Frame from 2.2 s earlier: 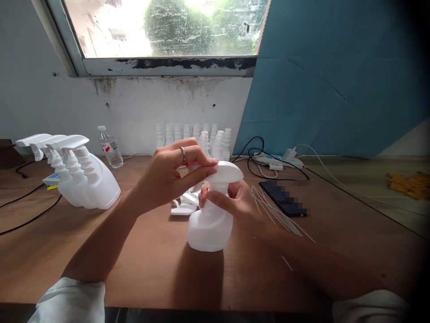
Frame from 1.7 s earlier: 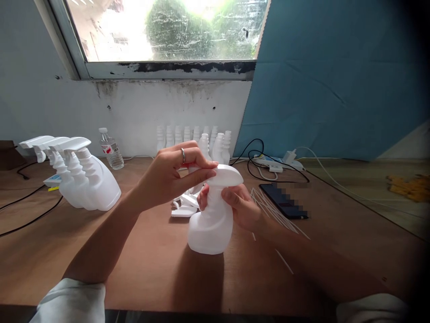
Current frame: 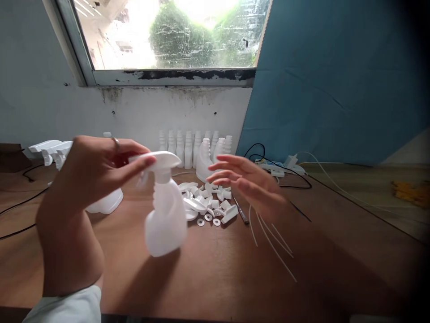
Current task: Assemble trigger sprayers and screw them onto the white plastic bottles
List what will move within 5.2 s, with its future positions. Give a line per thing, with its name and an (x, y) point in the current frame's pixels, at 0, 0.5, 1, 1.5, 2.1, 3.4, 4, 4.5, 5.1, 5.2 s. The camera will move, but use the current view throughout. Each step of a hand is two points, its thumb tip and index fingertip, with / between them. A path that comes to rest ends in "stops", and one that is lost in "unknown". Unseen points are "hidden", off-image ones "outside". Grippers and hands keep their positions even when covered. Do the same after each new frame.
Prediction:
white spray bottle with trigger: (165, 218) (120, 190) stops
white trigger sprayer head: (194, 205) (194, 205) (194, 205) (194, 205) (199, 205) (205, 237) stops
left hand: (153, 161)/(150, 157) (113, 149)/(101, 154) (110, 150)/(94, 151) (178, 163)/(169, 165) (201, 210)/(198, 201) (208, 256)/(202, 232) (204, 243)/(210, 233) (204, 244)/(208, 237) (205, 245)/(210, 239) (205, 245)/(209, 235)
right hand: (234, 181)/(217, 158) (299, 145)/(290, 123) (303, 143)/(297, 122) (240, 186)/(233, 190) (218, 223)/(220, 224) (214, 239)/(210, 234) (213, 239)/(208, 235) (213, 240)/(208, 237) (213, 241)/(208, 239) (216, 237)/(210, 238)

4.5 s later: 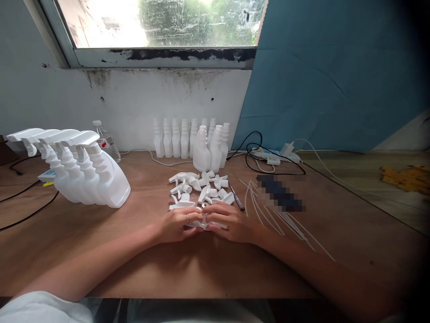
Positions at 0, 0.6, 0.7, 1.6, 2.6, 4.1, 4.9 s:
white trigger sprayer head: (201, 223) (202, 224) (201, 223) (203, 223) (206, 229) (205, 231) (206, 223)
thin white dip tube: hidden hidden hidden (262, 194) (241, 183) (220, 209) hidden
left hand: (200, 230)/(205, 223) (201, 231)/(207, 225) (201, 231)/(206, 222) (201, 231)/(208, 221) (209, 240)/(212, 220) (209, 241)/(214, 229) (215, 237)/(212, 191)
right hand: (209, 226)/(204, 224) (210, 226)/(204, 225) (212, 223)/(207, 224) (263, 202)/(268, 205) (229, 201)/(226, 204) (210, 222)/(214, 231) (218, 223)/(205, 223)

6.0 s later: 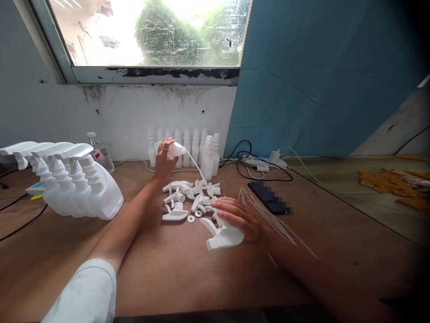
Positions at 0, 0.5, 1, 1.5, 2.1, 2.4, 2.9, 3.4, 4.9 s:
white trigger sprayer head: (225, 236) (249, 162) (207, 166) (197, 168) (201, 171) (202, 173) (202, 174) (204, 176) (123, 158)
white plastic bottle: (169, 150) (193, 169) (197, 219) (193, 222) (192, 222) (192, 223) (192, 224) (194, 226) (129, 210)
thin white dip tube: (199, 171) (216, 169) hidden hidden hidden hidden hidden hidden hidden
left hand: (178, 153)/(176, 141) (190, 178)/(202, 161) (197, 208)/(204, 203) (175, 151)/(189, 148) (197, 168)/(201, 163) (198, 169)/(200, 166) (198, 171)/(199, 168) (198, 175)/(199, 171) (122, 154)/(116, 153)
right hand: (221, 232)/(218, 213) (232, 173)/(229, 163) (207, 182)/(198, 176) (199, 184)/(190, 181) (204, 180)/(189, 192) (201, 182)/(188, 198) (200, 185)/(189, 197) (193, 192)/(189, 204) (225, 154)/(213, 142)

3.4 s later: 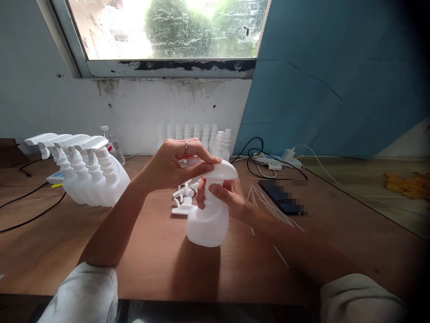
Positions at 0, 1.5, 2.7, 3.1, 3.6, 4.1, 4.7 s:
white trigger sprayer head: (220, 171) (138, 151) (110, 144) stops
white trigger sprayer head: (181, 210) (181, 210) (181, 210) (181, 210) (193, 212) (196, 217) (199, 218)
white plastic bottle: (208, 221) (142, 202) (131, 186) stops
left hand: (216, 169)/(217, 165) (139, 146)/(132, 146) (115, 138)/(102, 133) (194, 190)/(189, 185) (198, 217)/(197, 209) (198, 222)/(200, 211) (201, 226)/(199, 213)
right hand: (209, 186)/(204, 199) (245, 148)/(231, 136) (271, 137)/(271, 119) (210, 206)/(211, 212) (207, 218)/(209, 221) (211, 210)/(210, 214) (212, 219)/(202, 220)

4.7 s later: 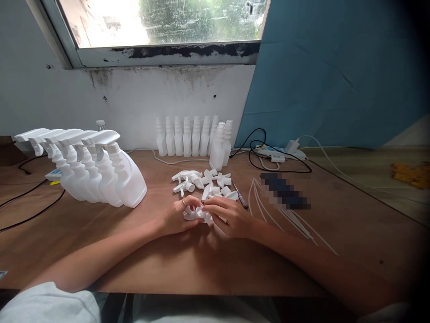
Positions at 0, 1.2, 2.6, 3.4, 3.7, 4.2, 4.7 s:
thin white dip tube: hidden hidden (260, 196) (257, 189) (250, 162) (246, 176) (243, 184)
left hand: (202, 221)/(200, 207) (203, 224)/(204, 219) (203, 223)/(199, 208) (204, 226)/(209, 212) stops
right hand: (213, 213)/(203, 215) (210, 218)/(200, 218) (253, 190)/(263, 197) (252, 188)/(259, 189) (236, 175)/(236, 177) (229, 187)/(224, 187) (209, 205)/(208, 207)

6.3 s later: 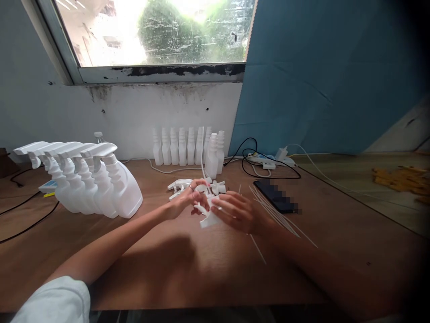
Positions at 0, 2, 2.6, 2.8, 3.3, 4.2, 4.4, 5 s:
white trigger sprayer head: (210, 216) (306, 147) (214, 157) (212, 157) (208, 158) (204, 161) stops
white plastic bottle: (211, 159) (203, 157) (203, 204) (203, 204) (200, 208) (197, 205) stops
thin white dip tube: (204, 176) (240, 150) hidden hidden hidden hidden hidden hidden
left hand: (201, 191)/(208, 188) (207, 164)/(208, 146) (214, 195)/(220, 184) (212, 194)/(217, 186) (200, 164)/(207, 135) (193, 161)/(192, 160) stops
right hand: (220, 213)/(210, 217) (278, 161)/(290, 142) (215, 169)/(217, 151) (211, 172)/(206, 161) (205, 171)/(196, 174) (201, 175)/(195, 178) (207, 173)/(197, 178) (204, 174)/(195, 174)

